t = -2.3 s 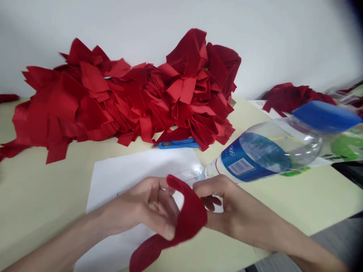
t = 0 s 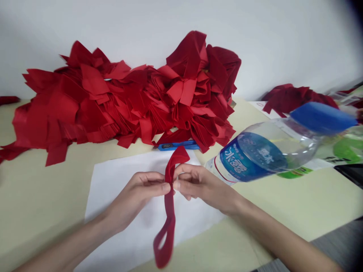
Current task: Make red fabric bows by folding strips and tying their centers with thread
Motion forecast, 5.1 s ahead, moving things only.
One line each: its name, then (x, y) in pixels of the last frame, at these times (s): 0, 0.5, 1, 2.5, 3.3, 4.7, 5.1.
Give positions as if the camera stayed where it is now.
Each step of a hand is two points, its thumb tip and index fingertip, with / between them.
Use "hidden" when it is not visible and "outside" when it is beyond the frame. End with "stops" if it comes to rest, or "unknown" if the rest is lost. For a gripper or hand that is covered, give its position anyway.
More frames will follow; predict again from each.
red fabric bow: (170, 196) (154, 184) (142, 170) (142, 176) (138, 170) (143, 178) (146, 172)
blue utility knife: (180, 145) (180, 145) (180, 149) (179, 160) (180, 166) stops
clear water bottle with blue label and cap: (267, 153) (275, 131) stops
left hand: (173, 186)/(174, 189) (157, 171)/(160, 177) (144, 158)/(145, 165) (148, 165)/(148, 169) (142, 158)/(141, 164) (149, 166)/(148, 171) (147, 164)/(148, 167)
right hand: (172, 182)/(177, 187) (198, 149)/(197, 155) (171, 153)/(166, 148) (163, 163)/(166, 164) (165, 169)/(162, 166) (160, 168)/(160, 171) (162, 170)/(161, 173)

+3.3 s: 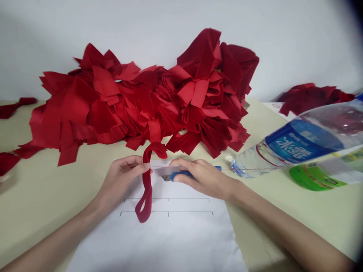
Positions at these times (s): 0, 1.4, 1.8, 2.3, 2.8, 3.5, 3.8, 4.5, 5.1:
red fabric bow: (147, 175) (152, 184) (155, 178) (149, 168) (153, 173) (154, 177) (163, 186) (169, 191) (170, 186)
blue utility knife: (192, 174) (193, 174) (195, 177) (193, 181) (201, 160) (204, 163) stops
left hand: (151, 163)/(150, 169) (158, 172)/(157, 177) (156, 170)/(157, 173) (147, 161)/(147, 163) (158, 160)/(161, 167) (159, 162)/(159, 171) (167, 172)/(172, 177) (172, 181)/(178, 179) (171, 178)/(177, 185)
right hand: (174, 175)/(170, 171) (170, 175)/(169, 177) (173, 177)/(170, 179) (175, 188)/(170, 191) (181, 160)/(175, 147) (186, 165)/(176, 165) (172, 182)/(174, 185) (177, 175)/(178, 186) (174, 173)/(178, 183)

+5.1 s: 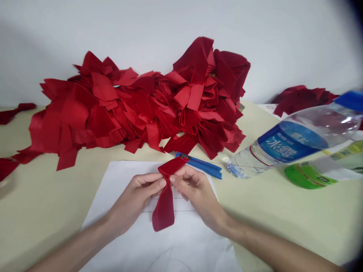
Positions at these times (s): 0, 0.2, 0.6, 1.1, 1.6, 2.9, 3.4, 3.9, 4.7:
red fabric bow: (168, 187) (169, 186) (166, 188) (163, 189) (162, 189) (167, 181) (167, 179) (164, 171) (161, 169)
left hand: (169, 179)/(175, 186) (169, 181)/(174, 180) (172, 185)/(174, 184) (170, 180)/(170, 182) (167, 179)/(165, 177) (168, 178)/(172, 175) (167, 185)/(168, 175) (143, 172)/(143, 174) (130, 170)/(138, 161)
right hand: (171, 175)/(175, 184) (170, 177)/(177, 186) (169, 177)/(175, 183) (170, 177)/(171, 184) (171, 182)/(170, 186) (169, 179)/(170, 185) (190, 186)/(176, 172) (188, 163)/(187, 162) (189, 164)/(192, 165)

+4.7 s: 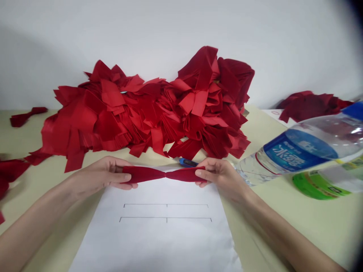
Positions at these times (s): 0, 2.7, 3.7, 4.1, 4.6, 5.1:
red fabric strip: hidden hidden hidden (107, 192) (175, 165) (184, 191)

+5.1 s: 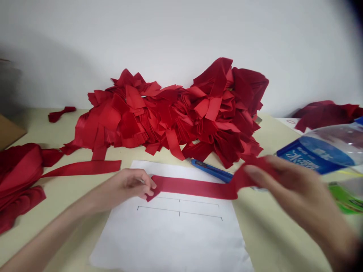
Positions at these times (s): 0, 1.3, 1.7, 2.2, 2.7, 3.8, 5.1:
red fabric strip: (199, 188) (174, 188) (174, 186) (173, 172) (179, 173) (177, 173) (173, 174)
left hand: (149, 186)/(149, 190) (154, 173)/(158, 176) (150, 180)/(155, 165) (141, 173)/(140, 175) (146, 176)/(137, 183) (142, 173)/(140, 173) (145, 176)/(141, 174)

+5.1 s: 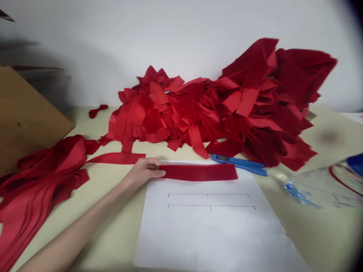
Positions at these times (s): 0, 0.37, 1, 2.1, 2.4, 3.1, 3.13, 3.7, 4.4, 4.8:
red fabric strip: (196, 172) (195, 171) (192, 167) (200, 167) (201, 167) (201, 168) (201, 168) (204, 171) (208, 201) (204, 179)
left hand: (168, 171)/(163, 168) (168, 171)/(163, 168) (167, 164)/(162, 164) (166, 167)/(162, 166) (165, 163)/(162, 167) (168, 168)/(164, 174) (168, 168)/(164, 174) (168, 170)/(165, 170) (191, 198)/(188, 200) (148, 151)/(151, 152)

